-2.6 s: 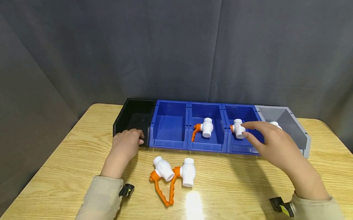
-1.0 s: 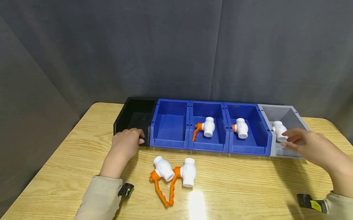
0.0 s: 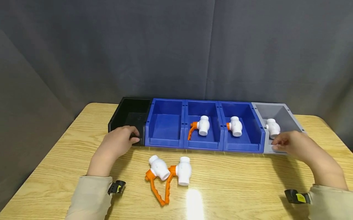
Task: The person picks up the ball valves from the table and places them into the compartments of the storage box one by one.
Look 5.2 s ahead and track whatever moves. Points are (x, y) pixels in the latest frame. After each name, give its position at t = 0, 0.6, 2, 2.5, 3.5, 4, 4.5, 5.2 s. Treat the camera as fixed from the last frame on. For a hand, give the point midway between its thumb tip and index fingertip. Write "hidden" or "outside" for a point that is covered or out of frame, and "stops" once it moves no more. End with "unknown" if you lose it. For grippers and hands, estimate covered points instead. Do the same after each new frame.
white ball valve with orange handle: (181, 171) (181, 171) (181, 171) (181, 171) (181, 171) (184, 171) (184, 171) (189, 170)
left hand: (142, 136) (141, 126) (175, 141) (187, 157) (189, 167) (188, 167) (188, 168) (194, 167)

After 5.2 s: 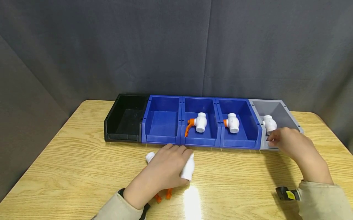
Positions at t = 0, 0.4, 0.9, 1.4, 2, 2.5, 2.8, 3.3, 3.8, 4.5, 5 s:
white ball valve with orange handle: (186, 167) (185, 161) (181, 153) (177, 146) (173, 136) (170, 130) (170, 128) (172, 127) (172, 119) (170, 109) (172, 109)
left hand: (191, 164) (189, 158) (186, 150) (182, 143) (178, 133) (173, 127) (173, 126) (174, 126) (175, 118) (173, 109) (174, 109)

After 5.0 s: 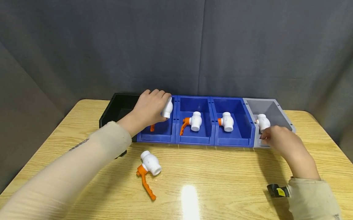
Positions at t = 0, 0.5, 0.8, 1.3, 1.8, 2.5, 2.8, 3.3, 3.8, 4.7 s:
white ball valve with orange handle: (167, 108) (165, 117) (166, 120) (166, 120) (164, 120) stops
left hand: (169, 108) (167, 115) (168, 117) (168, 118) (167, 118) (166, 114) (165, 116) (158, 130) (162, 143) (163, 159)

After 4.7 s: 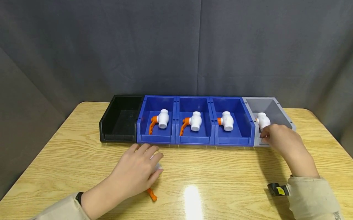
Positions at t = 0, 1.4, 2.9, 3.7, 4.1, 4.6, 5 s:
white ball valve with orange handle: (151, 167) (153, 166) (140, 171) (131, 151) (129, 138) (129, 126) (132, 118)
left hand: (163, 160) (160, 162) (147, 169) (139, 150) (137, 139) (136, 129) (139, 121)

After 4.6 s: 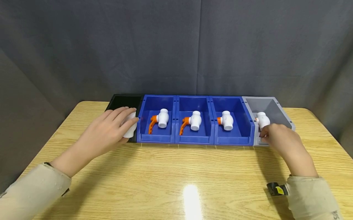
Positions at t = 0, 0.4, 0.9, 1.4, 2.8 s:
white ball valve with orange handle: (129, 125) (131, 118) (127, 113) (124, 110) (129, 119)
left hand: (136, 128) (139, 121) (135, 115) (131, 112) (134, 116)

